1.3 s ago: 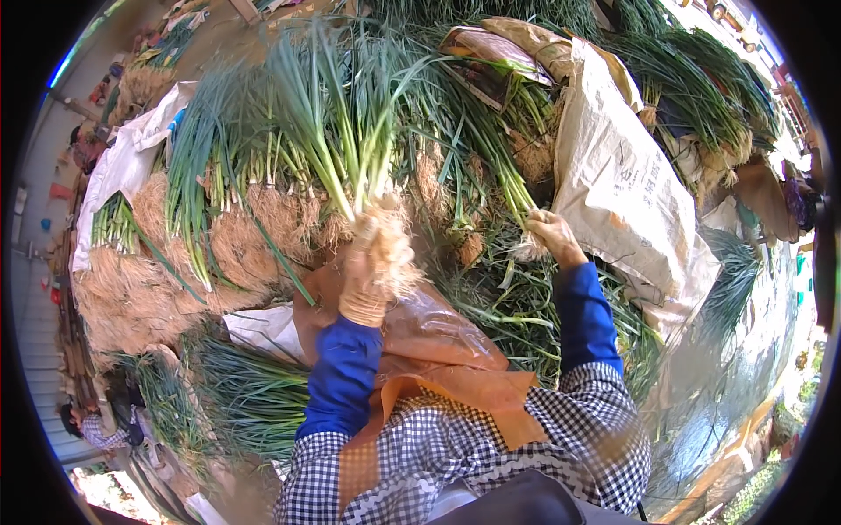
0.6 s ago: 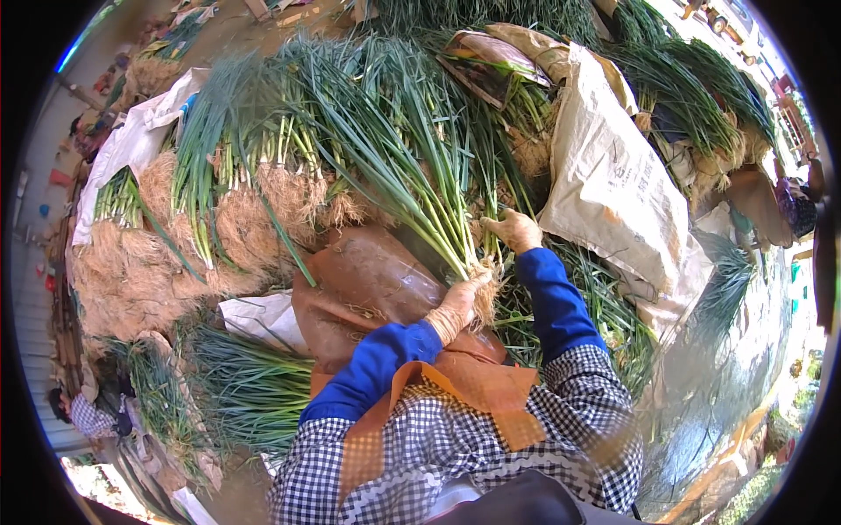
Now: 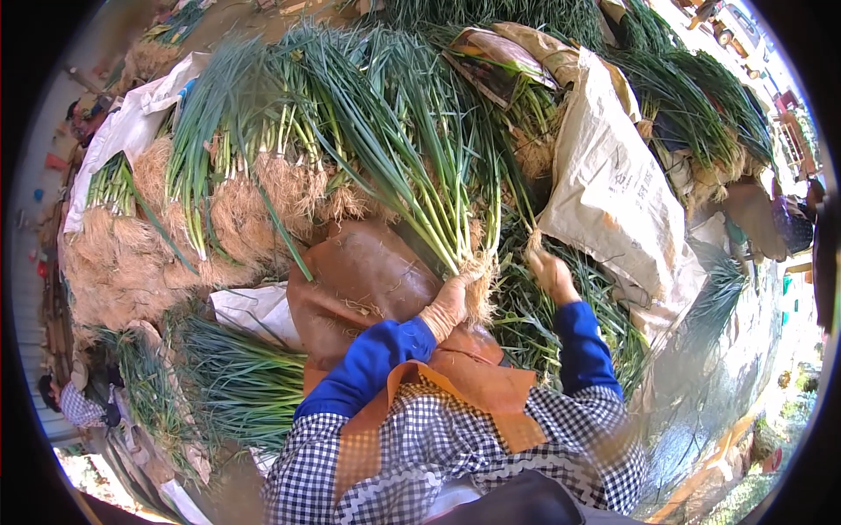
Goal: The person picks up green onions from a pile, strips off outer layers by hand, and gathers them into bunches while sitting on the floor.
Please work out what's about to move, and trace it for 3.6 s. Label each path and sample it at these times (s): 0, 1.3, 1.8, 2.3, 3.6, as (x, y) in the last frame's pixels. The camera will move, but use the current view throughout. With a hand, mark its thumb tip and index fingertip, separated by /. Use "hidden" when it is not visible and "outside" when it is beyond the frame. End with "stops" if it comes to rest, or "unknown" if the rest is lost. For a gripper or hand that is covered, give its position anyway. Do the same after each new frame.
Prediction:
thick green onion: (493, 203) (475, 192) (490, 204) (484, 205) (473, 213)
left hand: (477, 267)/(483, 262) (462, 262)/(467, 263) (469, 264)/(473, 265) (471, 264)/(478, 261) (451, 272)/(456, 270)
right hand: (528, 261)/(531, 262) (473, 220)/(467, 227) (495, 259)/(495, 260) (514, 292)/(520, 294) (494, 259)/(492, 257)

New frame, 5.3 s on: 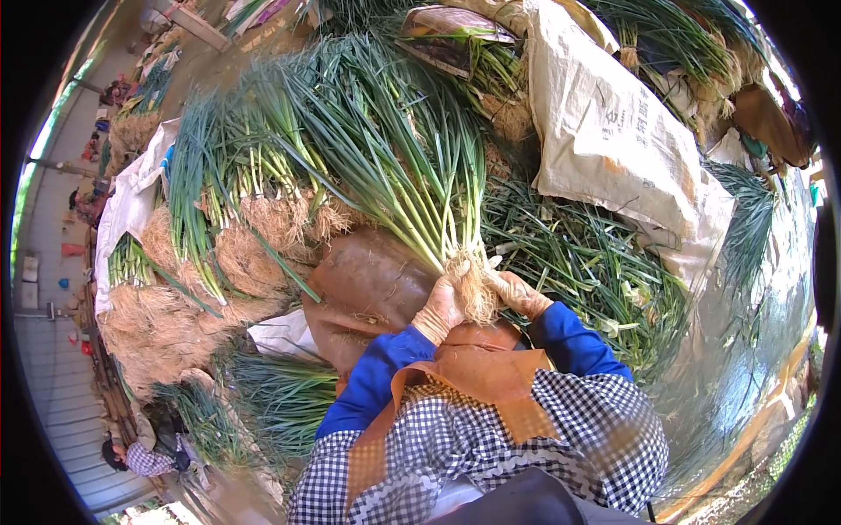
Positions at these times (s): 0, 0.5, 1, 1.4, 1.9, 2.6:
bunch of green onions: (427, 203) (416, 206) (404, 211) (387, 256) (333, 254) (242, 293)
left hand: (470, 258)/(491, 253) (436, 268)/(458, 263) (450, 296)/(456, 278) (380, 341)/(396, 312) (315, 350)/(333, 318) (154, 359)/(162, 323)
right hand: (482, 275)/(474, 280) (459, 217)/(452, 230) (448, 249)/(456, 239) (585, 196)/(583, 198) (405, 245)/(393, 219) (363, 296)/(321, 287)

